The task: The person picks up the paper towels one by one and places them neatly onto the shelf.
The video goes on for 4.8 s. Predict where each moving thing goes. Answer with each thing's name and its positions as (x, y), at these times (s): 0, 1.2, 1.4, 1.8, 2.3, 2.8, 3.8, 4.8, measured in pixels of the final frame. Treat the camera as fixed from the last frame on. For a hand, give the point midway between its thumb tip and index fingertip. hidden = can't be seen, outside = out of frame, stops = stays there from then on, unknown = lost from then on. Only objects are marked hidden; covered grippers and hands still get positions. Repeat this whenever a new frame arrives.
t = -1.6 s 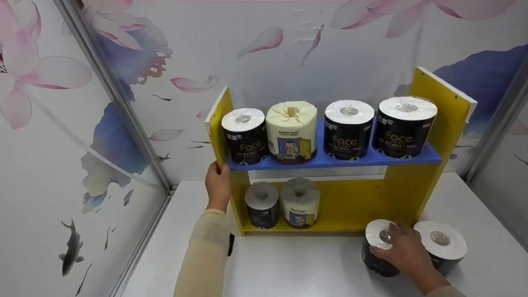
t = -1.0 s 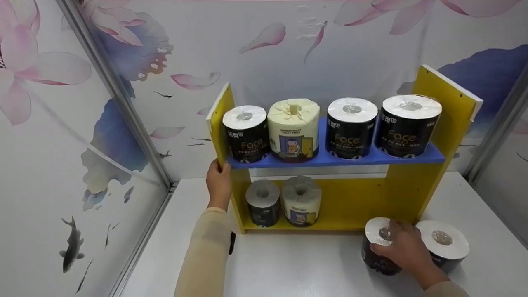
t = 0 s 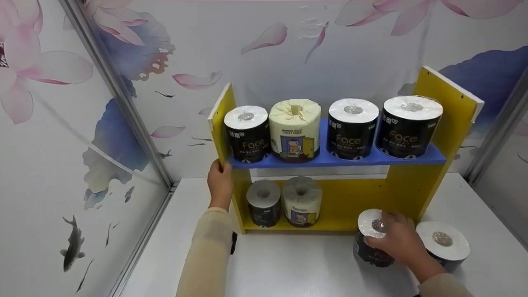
black-wrapped toilet paper roll: (375, 238) (363, 226) (361, 223) (357, 218) (352, 211) (348, 208) (341, 203) (338, 203)
right hand: (376, 227) (364, 215) (362, 212) (357, 206) (353, 201) (349, 200) (340, 198) (335, 196)

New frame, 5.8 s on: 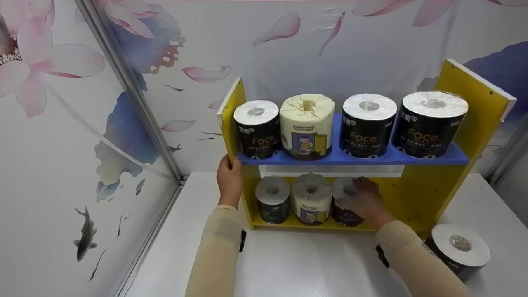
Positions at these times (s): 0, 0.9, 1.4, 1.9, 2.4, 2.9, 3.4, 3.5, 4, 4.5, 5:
right hand: (344, 193) (344, 194) (346, 191) (347, 190) (353, 188) (364, 191) (384, 194) (387, 195) (410, 200) (430, 209) (451, 220)

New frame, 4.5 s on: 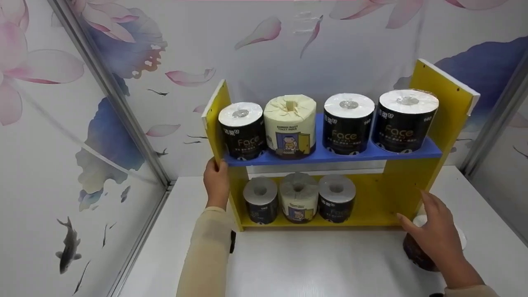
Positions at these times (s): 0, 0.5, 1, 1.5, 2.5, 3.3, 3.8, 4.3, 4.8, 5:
black-wrapped toilet paper roll: (433, 243) (433, 243) (433, 243) (433, 243) (433, 243) (433, 243) (432, 244) (429, 246) (424, 248) (423, 248)
right hand: (410, 201) (430, 211) (437, 220) (439, 228) (444, 238) (444, 236) (445, 238) (443, 240) (437, 239) (436, 240)

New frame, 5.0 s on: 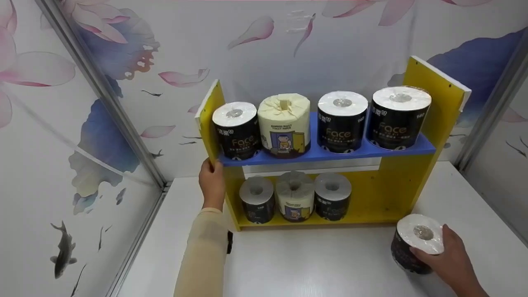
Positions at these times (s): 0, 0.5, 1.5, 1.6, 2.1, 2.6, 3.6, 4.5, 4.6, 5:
black-wrapped toilet paper roll: (417, 244) (412, 243) (400, 231) (399, 228) (389, 218) (381, 207) (374, 201) (370, 195) stops
right hand: (431, 235) (426, 234) (410, 223) (408, 220) (399, 211) (386, 199) (378, 194) (375, 188) stops

